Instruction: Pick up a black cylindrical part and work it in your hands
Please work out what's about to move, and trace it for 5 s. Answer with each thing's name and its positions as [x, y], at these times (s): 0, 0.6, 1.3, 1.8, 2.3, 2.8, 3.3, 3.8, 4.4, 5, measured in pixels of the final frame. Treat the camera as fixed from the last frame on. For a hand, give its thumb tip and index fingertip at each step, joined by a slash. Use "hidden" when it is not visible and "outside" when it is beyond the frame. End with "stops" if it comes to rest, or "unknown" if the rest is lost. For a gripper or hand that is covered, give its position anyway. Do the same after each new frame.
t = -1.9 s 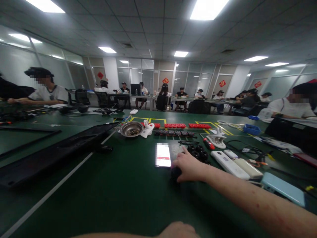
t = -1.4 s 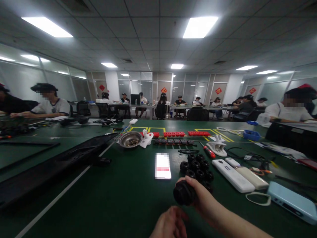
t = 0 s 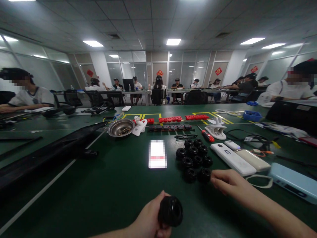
black cylindrical part: [171, 211] [181, 221] [178, 220] [172, 206] [167, 200] [165, 201] [167, 200] [166, 202] stops
left hand: [161, 189]/[170, 202] [170, 197]/[178, 213] [177, 210]/[177, 210] [171, 194]/[170, 195] [159, 181]/[162, 190] [159, 183]/[165, 194] [165, 190]/[167, 198] [168, 192]/[168, 195] [171, 196]/[170, 194] [171, 198]/[171, 196]
right hand: [210, 180]/[218, 192] [191, 235]/[188, 218] [181, 215]/[180, 213] [174, 195]/[172, 198] [170, 211]/[168, 179] [170, 204]/[169, 192] [173, 206]/[171, 188] [173, 210]/[171, 183] [174, 201]/[173, 195] [173, 207]/[175, 202]

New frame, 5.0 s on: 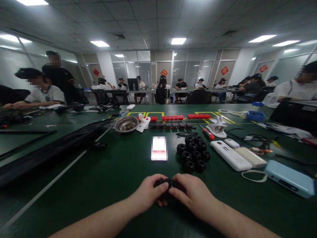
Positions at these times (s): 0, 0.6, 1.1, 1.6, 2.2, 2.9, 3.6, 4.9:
left hand: [170, 182]/[170, 183] [169, 180]/[169, 181] [169, 180]/[170, 183] [168, 181]/[169, 182] [166, 175]/[168, 180] [168, 180]/[169, 182] [167, 176]/[168, 181] [167, 176]/[168, 181]
right hand: [171, 190]/[173, 188] [172, 191]/[171, 183] [173, 188]/[172, 184] [172, 192]/[171, 185] [174, 193]/[167, 177] [172, 190]/[173, 185] [174, 194]/[169, 182] [172, 193]/[169, 177]

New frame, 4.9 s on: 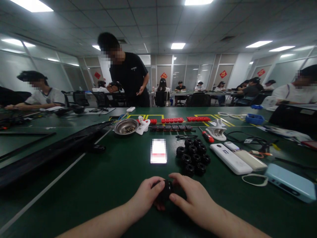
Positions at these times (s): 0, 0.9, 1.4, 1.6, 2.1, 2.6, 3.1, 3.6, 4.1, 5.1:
right hand: [171, 197]/[169, 180] [172, 200]/[169, 179] [171, 201]/[168, 181] [171, 197]/[168, 186] [171, 194]/[171, 191] [170, 197]/[169, 190] [171, 195]/[169, 189] [171, 196]/[168, 186] [170, 199]/[167, 184] [171, 195]/[169, 188]

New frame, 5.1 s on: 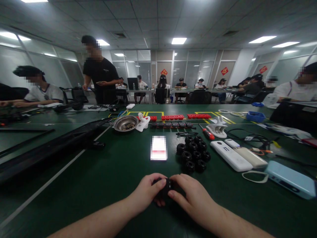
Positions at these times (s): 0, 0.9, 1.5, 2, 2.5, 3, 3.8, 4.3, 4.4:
right hand: [171, 193]/[169, 185] [172, 192]/[168, 177] [173, 192]/[171, 182] [172, 193]/[169, 182] [172, 192]/[169, 181] [172, 192]/[169, 183] [172, 192]/[169, 183] [173, 190]/[171, 178] [172, 191]/[170, 185]

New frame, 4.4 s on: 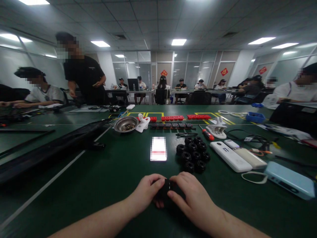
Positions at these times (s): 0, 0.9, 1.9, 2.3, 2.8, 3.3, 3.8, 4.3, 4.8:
right hand: [172, 191]/[170, 185] [170, 199]/[166, 180] [170, 196]/[168, 184] [169, 194]/[172, 190] [169, 196]/[169, 185] [168, 198]/[170, 185] [168, 207]/[166, 180] [170, 198]/[168, 176] [171, 195]/[167, 177]

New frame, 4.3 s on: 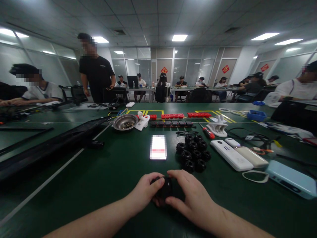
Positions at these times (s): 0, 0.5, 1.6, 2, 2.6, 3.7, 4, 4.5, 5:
right hand: [170, 198]/[167, 175] [171, 195]/[166, 176] [171, 198]/[165, 177] [172, 198]/[165, 179] [172, 196]/[166, 177] [171, 196]/[168, 176] [172, 197]/[164, 180] [171, 196]/[164, 181] [172, 196]/[166, 179]

